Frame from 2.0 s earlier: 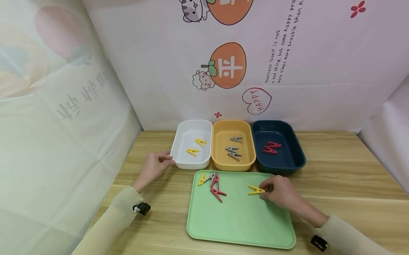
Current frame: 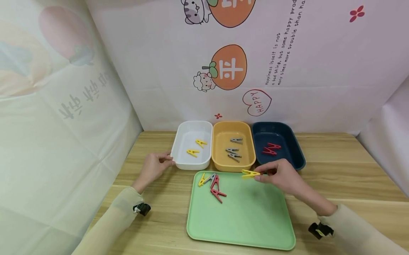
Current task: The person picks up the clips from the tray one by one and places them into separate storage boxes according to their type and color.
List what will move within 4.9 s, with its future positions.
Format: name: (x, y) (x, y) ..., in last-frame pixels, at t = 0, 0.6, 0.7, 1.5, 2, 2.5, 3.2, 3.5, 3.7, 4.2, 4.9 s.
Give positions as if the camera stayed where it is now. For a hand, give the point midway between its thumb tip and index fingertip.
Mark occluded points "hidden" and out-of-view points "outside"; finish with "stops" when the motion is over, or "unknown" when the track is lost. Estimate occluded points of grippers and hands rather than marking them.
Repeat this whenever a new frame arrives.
yellow clothespin: (251, 174) (248, 162) (246, 160) (234, 150) (226, 146) (216, 139) (207, 139) (203, 139) (201, 139) (199, 140) (201, 149)
right hand: (259, 176) (257, 165) (256, 163) (242, 153) (233, 147) (224, 141) (214, 140) (209, 140) (208, 140) stops

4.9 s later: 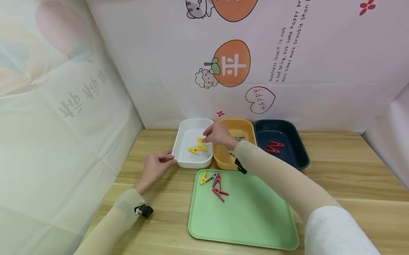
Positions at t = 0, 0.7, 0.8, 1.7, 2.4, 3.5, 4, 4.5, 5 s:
red clothespin: (219, 193) (219, 193) (219, 193) (219, 193) (219, 193) (219, 194) (231, 195) (239, 195) (244, 195)
right hand: (207, 138) (219, 152) (223, 157) (255, 184) (251, 191) (224, 199) (236, 199) (244, 199) (252, 199)

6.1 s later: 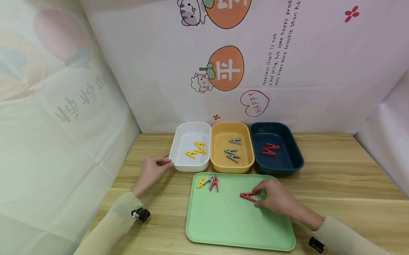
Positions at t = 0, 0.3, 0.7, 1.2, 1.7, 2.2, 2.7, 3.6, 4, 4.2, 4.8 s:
red clothespin: (248, 196) (250, 196) (250, 193) (254, 182) (263, 168) (272, 151) (278, 146) (276, 148) (274, 150) (272, 151) (271, 157)
right hand: (256, 200) (258, 199) (259, 195) (264, 182) (273, 168) (283, 152) (288, 146) (284, 150) (282, 151) (281, 152) (281, 147)

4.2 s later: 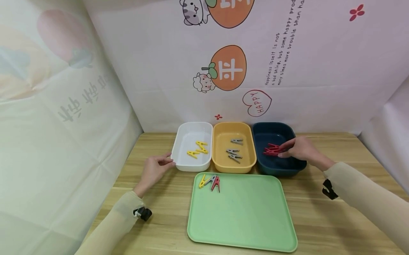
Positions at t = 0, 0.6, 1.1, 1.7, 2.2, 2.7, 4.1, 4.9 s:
right hand: (283, 152) (284, 147) (286, 154) (279, 170) (274, 181) (267, 191) (237, 190) (218, 194)

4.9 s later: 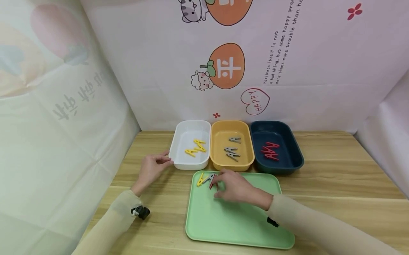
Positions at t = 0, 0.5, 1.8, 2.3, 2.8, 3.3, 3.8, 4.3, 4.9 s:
red clothespin: (213, 183) (215, 184) (231, 189) (239, 192) (244, 193) (244, 193) (247, 190) (248, 180) (257, 164)
right hand: (217, 192) (217, 190) (239, 193) (248, 197) (253, 196) (254, 196) (256, 191) (258, 181) (268, 165)

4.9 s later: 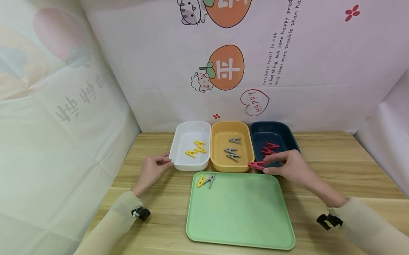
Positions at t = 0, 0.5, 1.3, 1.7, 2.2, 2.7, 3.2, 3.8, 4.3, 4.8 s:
red clothespin: (257, 165) (266, 152) (271, 141) (274, 142) (275, 145) (277, 148) stops
right hand: (268, 166) (276, 152) (281, 141) (283, 142) (284, 145) (284, 144) (285, 142) (286, 149) (281, 165) (275, 178)

